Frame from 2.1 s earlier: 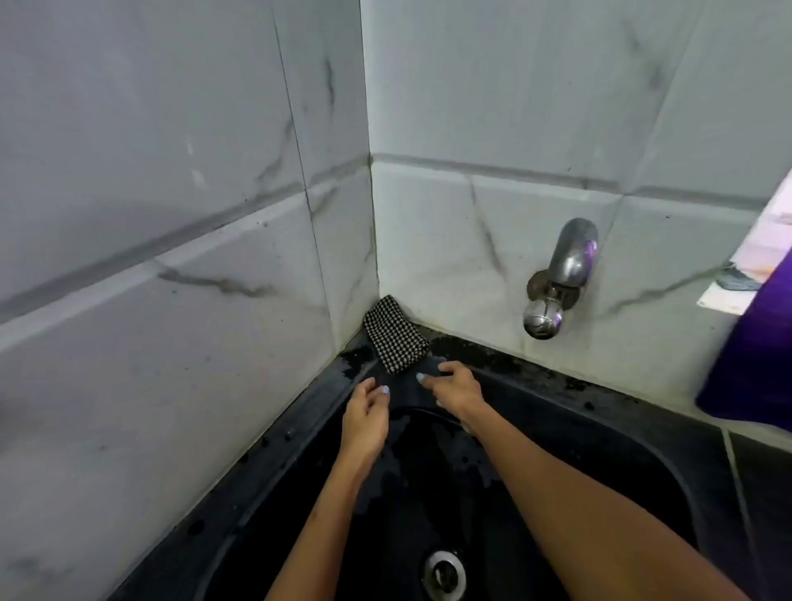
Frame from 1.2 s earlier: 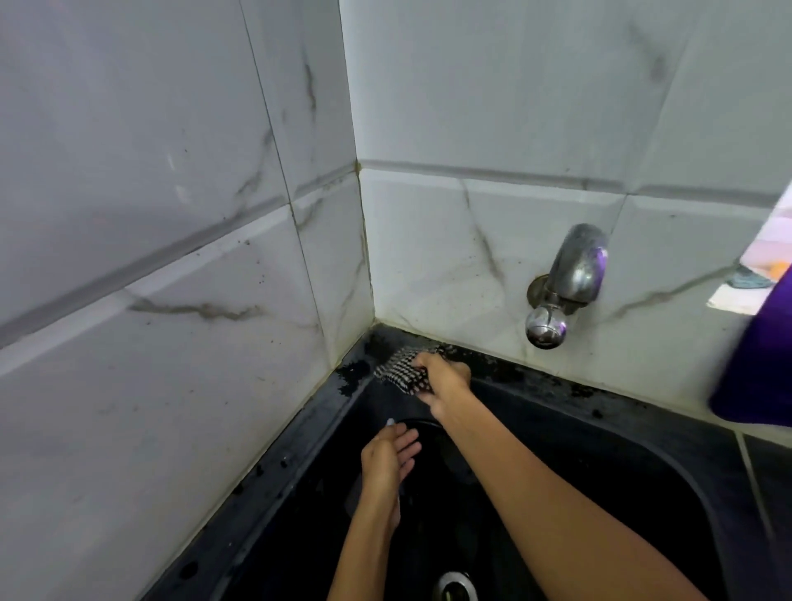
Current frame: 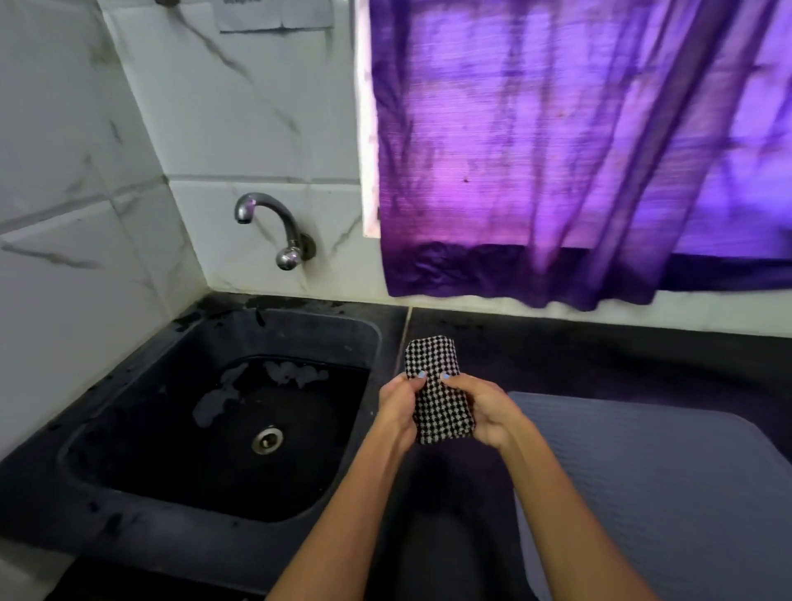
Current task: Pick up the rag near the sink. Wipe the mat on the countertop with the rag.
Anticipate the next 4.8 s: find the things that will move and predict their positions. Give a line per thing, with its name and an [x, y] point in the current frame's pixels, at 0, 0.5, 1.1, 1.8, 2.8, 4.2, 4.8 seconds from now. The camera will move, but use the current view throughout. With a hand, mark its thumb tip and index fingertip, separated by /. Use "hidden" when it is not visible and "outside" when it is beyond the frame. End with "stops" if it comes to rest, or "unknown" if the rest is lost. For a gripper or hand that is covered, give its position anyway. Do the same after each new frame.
black and white checkered rag: [438, 389] [572, 423] [535, 434] [552, 431] [552, 416] [614, 408] [611, 422]
left hand: [424, 380]/[433, 376] [494, 420]/[486, 419] [503, 442]/[496, 407] [510, 443]/[497, 406] [513, 447]/[500, 405] [508, 430]/[491, 402] [518, 434]/[493, 404]
right hand: [438, 383]/[433, 382] [563, 406]/[569, 399] [522, 466]/[532, 427] [524, 447]/[540, 418] [529, 435]/[541, 404] [609, 405]/[600, 390] [594, 451]/[586, 407]

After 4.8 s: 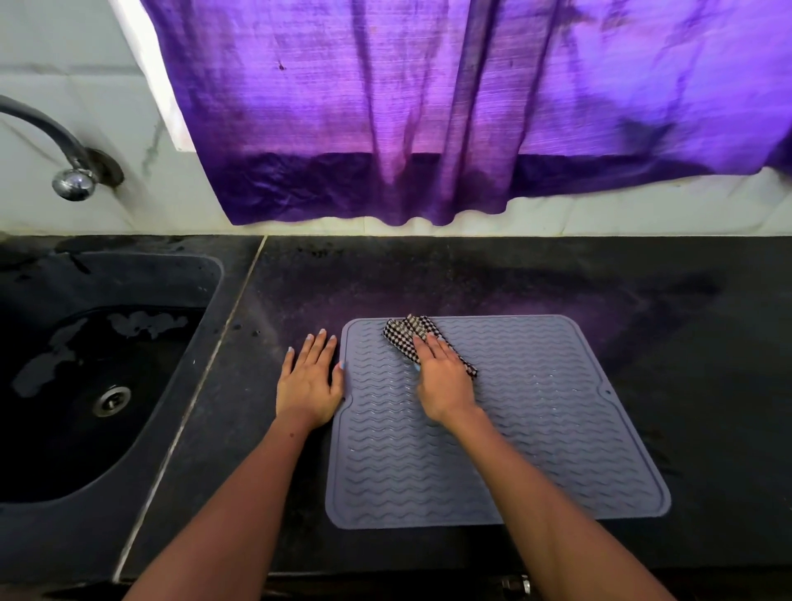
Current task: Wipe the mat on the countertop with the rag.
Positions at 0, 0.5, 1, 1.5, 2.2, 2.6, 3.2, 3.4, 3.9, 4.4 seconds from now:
black and white checkered rag: [422, 341] [452, 310] [458, 317] [471, 337] [497, 335] [504, 318] [522, 335] [524, 321] [550, 337] [603, 312]
right hand: [422, 368]/[419, 327] [456, 338]/[457, 296] [466, 329]/[460, 313] [464, 362]/[464, 321] [488, 357]/[493, 322] [512, 328]/[508, 320] [512, 357]/[523, 319] [533, 333]/[531, 321] [539, 354]/[549, 321] [602, 334]/[607, 317]

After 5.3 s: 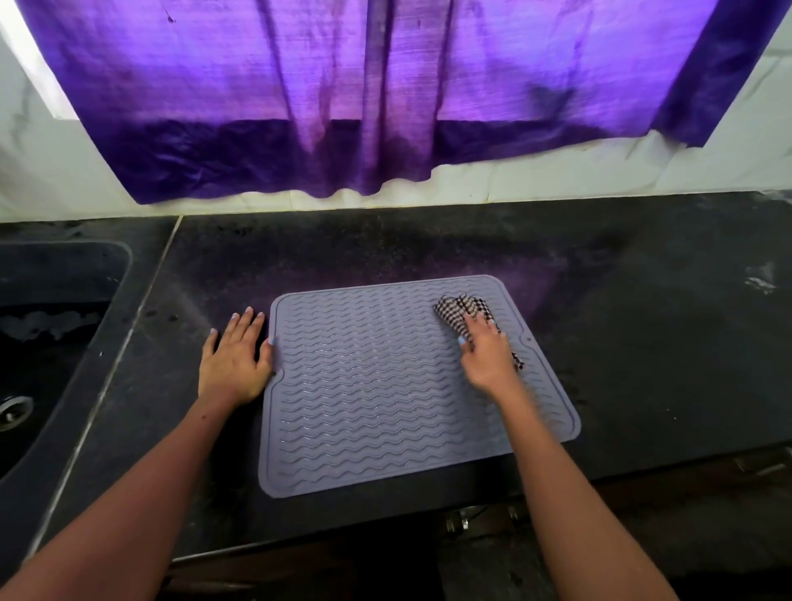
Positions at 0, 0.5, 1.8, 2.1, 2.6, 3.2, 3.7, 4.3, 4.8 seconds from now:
black and white checkered rag: [471, 322] [482, 314] [522, 376] [518, 363] [517, 378] [532, 344] [486, 385] [425, 403] [379, 407]
left hand: [269, 339]/[257, 314] [268, 341]/[257, 314] [271, 384]/[259, 350] [270, 390]/[258, 356] [265, 388]/[258, 353] [267, 389]/[258, 352] [270, 410]/[254, 372] stops
right hand: [467, 338]/[473, 307] [486, 319]/[485, 308] [511, 400]/[516, 361] [521, 385]/[520, 358] [503, 403]/[510, 364] [537, 368]/[537, 341] [479, 409]/[476, 369] [417, 436]/[415, 385] [386, 440]/[377, 393]

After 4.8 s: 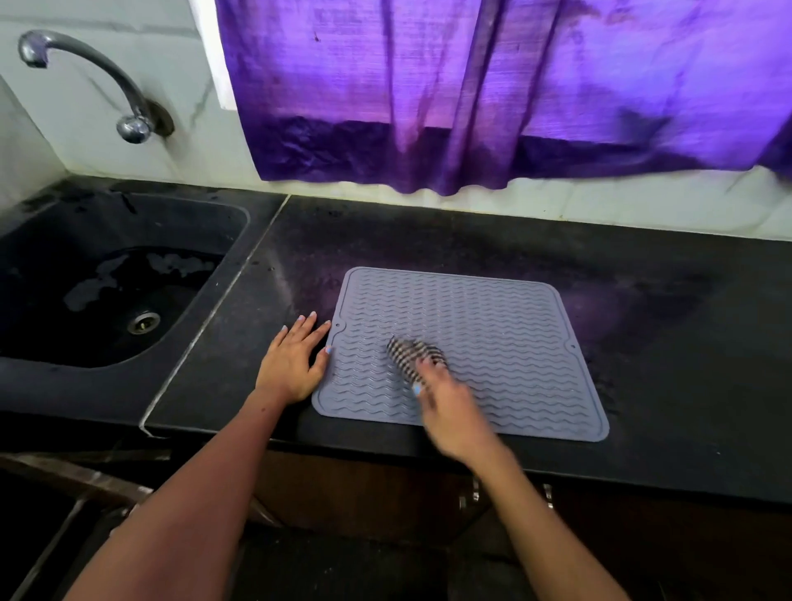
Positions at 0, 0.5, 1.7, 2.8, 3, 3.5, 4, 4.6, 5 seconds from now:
black and white checkered rag: [418, 363] [426, 361] [358, 380] [393, 337] [375, 311] [367, 327] [367, 331] [367, 313] [366, 312]
left hand: [329, 347]/[325, 321] [335, 365]/[322, 321] [312, 353]/[317, 326] [311, 353]/[318, 325] [312, 353]/[318, 326] [313, 352]/[318, 326] [312, 352]/[318, 325] [322, 323]/[327, 297] [328, 320]/[331, 295]
right hand: [419, 390]/[419, 353] [431, 367]/[423, 344] [358, 432]/[343, 398] [413, 329]/[405, 311] [385, 351]/[369, 305] [384, 336]/[377, 312] [361, 355]/[356, 316] [354, 327]/[357, 303] [365, 333]/[358, 302]

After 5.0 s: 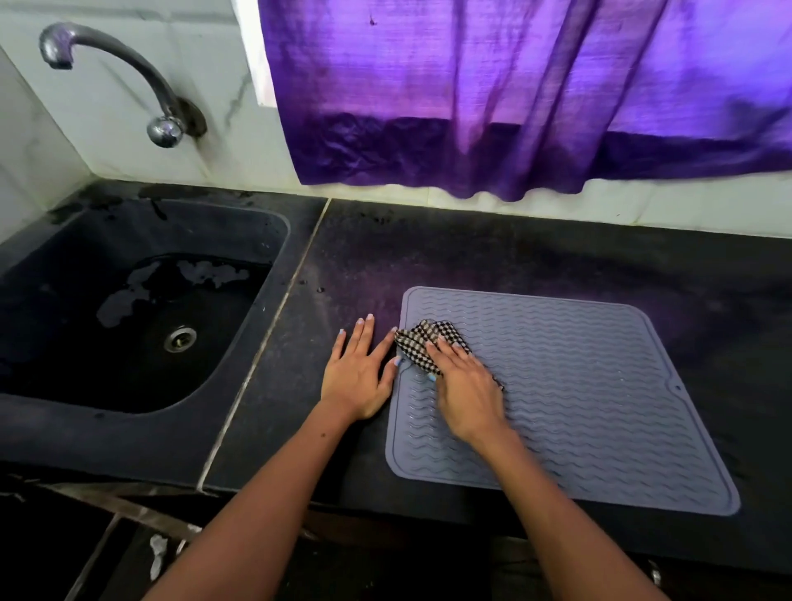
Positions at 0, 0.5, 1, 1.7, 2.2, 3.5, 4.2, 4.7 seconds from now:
black and white checkered rag: [438, 348] [459, 344] [481, 324] [458, 322] [420, 315] [480, 299] [513, 310] [499, 342]
right hand: [438, 373]/[427, 336] [452, 368]/[451, 327] [481, 319]/[477, 305] [461, 310]/[456, 301] [417, 340]/[419, 300] [494, 321]/[487, 288] [533, 336]/[520, 303] [520, 364]/[508, 340]

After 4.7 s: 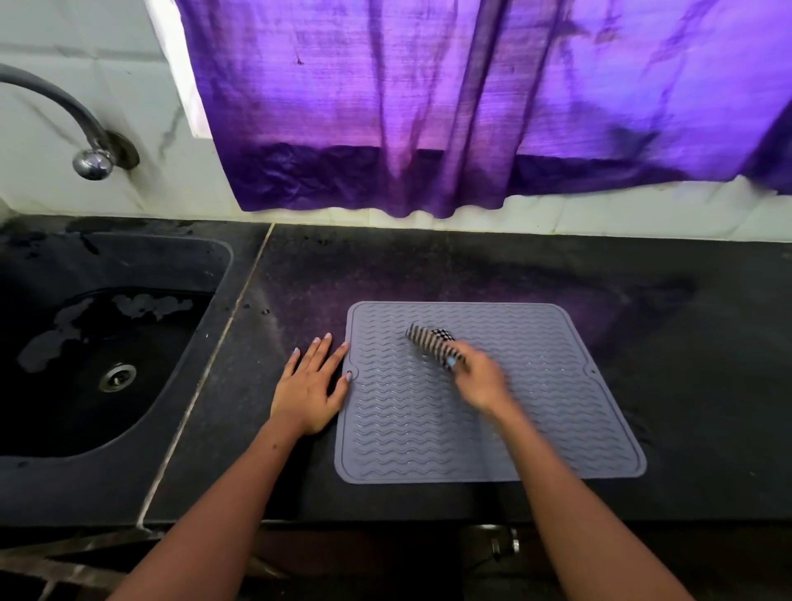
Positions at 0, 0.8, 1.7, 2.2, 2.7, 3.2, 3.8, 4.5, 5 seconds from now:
black and white checkered rag: [437, 346] [464, 348] [525, 349] [550, 366] [590, 307] [554, 334] [547, 320] [494, 318] [463, 277]
right hand: [457, 364]/[445, 343] [482, 370]/[475, 347] [535, 351]/[527, 336] [553, 399]/[548, 348] [603, 339]/[594, 312] [572, 345]/[562, 330] [552, 339]/[538, 308] [497, 343]/[489, 306] [475, 299]/[472, 277]

